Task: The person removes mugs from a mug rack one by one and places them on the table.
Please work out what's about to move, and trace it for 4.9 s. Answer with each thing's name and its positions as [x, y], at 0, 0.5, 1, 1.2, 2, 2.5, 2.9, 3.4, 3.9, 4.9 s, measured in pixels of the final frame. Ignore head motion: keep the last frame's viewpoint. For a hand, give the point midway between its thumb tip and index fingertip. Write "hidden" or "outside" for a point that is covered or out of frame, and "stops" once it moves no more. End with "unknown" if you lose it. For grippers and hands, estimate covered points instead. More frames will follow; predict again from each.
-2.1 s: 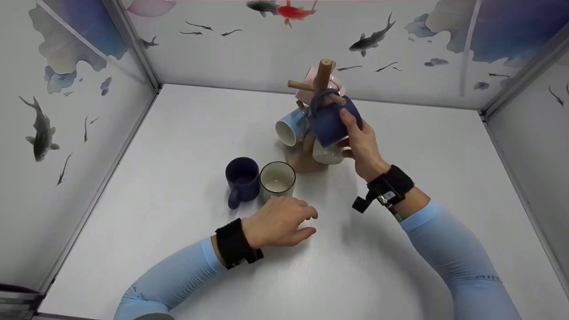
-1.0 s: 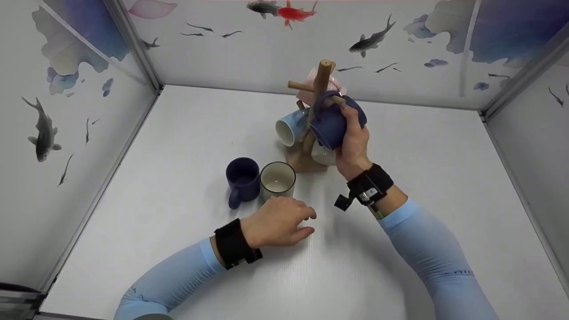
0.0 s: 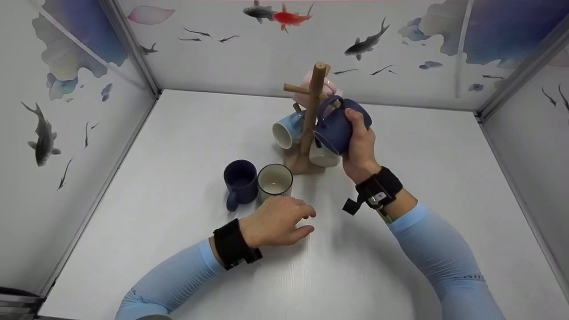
dark blue mug: [341, 126] [346, 128] [347, 134] [347, 137] [341, 162] [338, 173] [334, 178] [327, 182] [326, 186] [319, 188]
left hand: [315, 223] [316, 222] [315, 219] [315, 216] [317, 202] [323, 192] [323, 195] [321, 207] [323, 212] [324, 215]
right hand: [348, 113] [352, 116] [352, 124] [353, 127] [341, 151] [334, 165] [329, 172] [324, 180] [324, 186] [330, 169]

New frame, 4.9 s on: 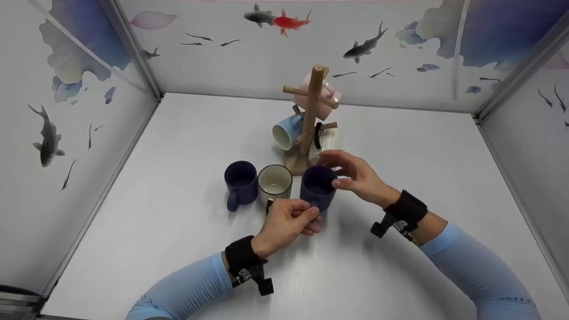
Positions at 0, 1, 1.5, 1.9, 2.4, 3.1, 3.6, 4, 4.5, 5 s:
dark blue mug: [318, 188] [314, 190] [312, 192] [311, 194] stops
left hand: [323, 215] [321, 215] [320, 218] [319, 220] [317, 220] [316, 222] [312, 227] [309, 227] [311, 224] [321, 229]
right hand: [328, 169] [347, 159] [347, 159] [348, 160] [345, 165] [342, 178] [340, 187] [342, 185] [346, 169] [352, 152]

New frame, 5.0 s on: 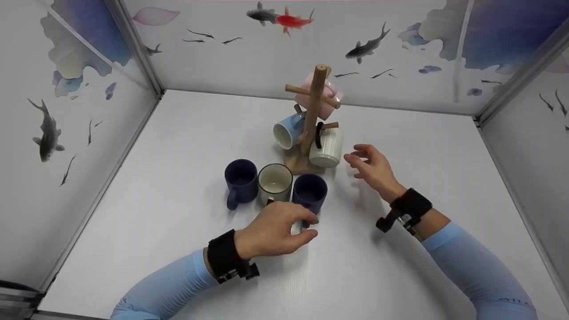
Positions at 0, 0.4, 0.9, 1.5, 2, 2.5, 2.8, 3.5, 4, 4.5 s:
left hand: [321, 229] [322, 235] [321, 235] [321, 245] [321, 242] stops
right hand: [352, 152] [349, 149] [342, 145] [337, 141] [332, 142] [329, 142] [327, 140] [326, 140] [329, 139] [331, 138]

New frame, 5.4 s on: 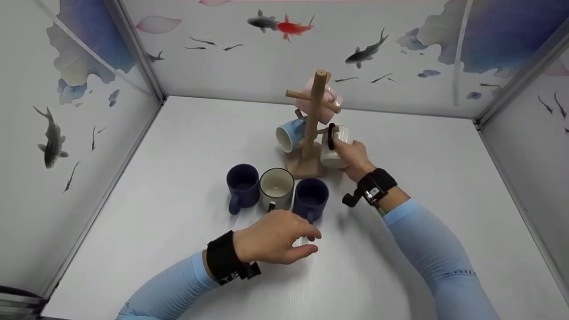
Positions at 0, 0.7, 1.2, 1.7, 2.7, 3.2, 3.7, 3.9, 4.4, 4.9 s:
white ribbed mug with black handle: [336, 147] [339, 145] [343, 146] [347, 146] [355, 146] [357, 148] [357, 152] stops
left hand: [321, 245] [321, 245] [322, 245] [322, 244] [322, 243] [323, 230] [327, 221] [328, 218] [333, 205] [336, 191]
right hand: [337, 140] [341, 140] [344, 140] [347, 140] [355, 142] [357, 143] [359, 148] [359, 149] [358, 147] [355, 150]

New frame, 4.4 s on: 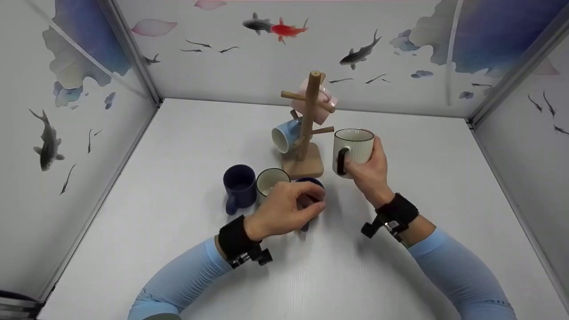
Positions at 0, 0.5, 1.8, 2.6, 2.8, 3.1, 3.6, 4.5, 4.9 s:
white ribbed mug with black handle: [353, 153] [350, 153] [336, 162] [345, 178] [347, 179] [347, 184] [352, 196] [348, 202] [350, 204]
left hand: [328, 203] [332, 190] [343, 195] [353, 212] [355, 213] [357, 218] [360, 228] [356, 232] [354, 232]
right hand: [353, 146] [350, 149] [339, 163] [360, 152] [362, 151] [361, 152] [365, 157] [364, 165] [366, 166]

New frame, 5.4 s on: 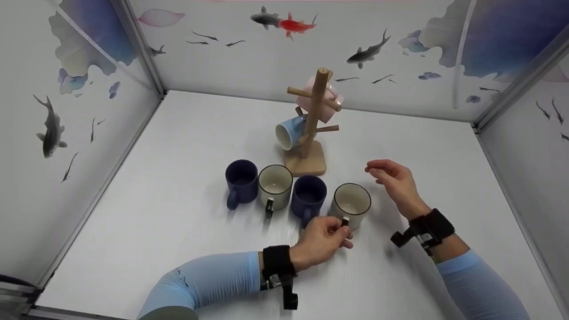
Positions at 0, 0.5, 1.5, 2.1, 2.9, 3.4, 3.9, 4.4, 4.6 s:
left hand: [354, 234] [353, 234] [349, 235] [346, 235] [332, 244] [324, 226] [314, 201] [311, 201] [310, 206]
right hand: [371, 168] [370, 169] [371, 175] [368, 180] [364, 172] [351, 158] [345, 123] [331, 83] [323, 77]

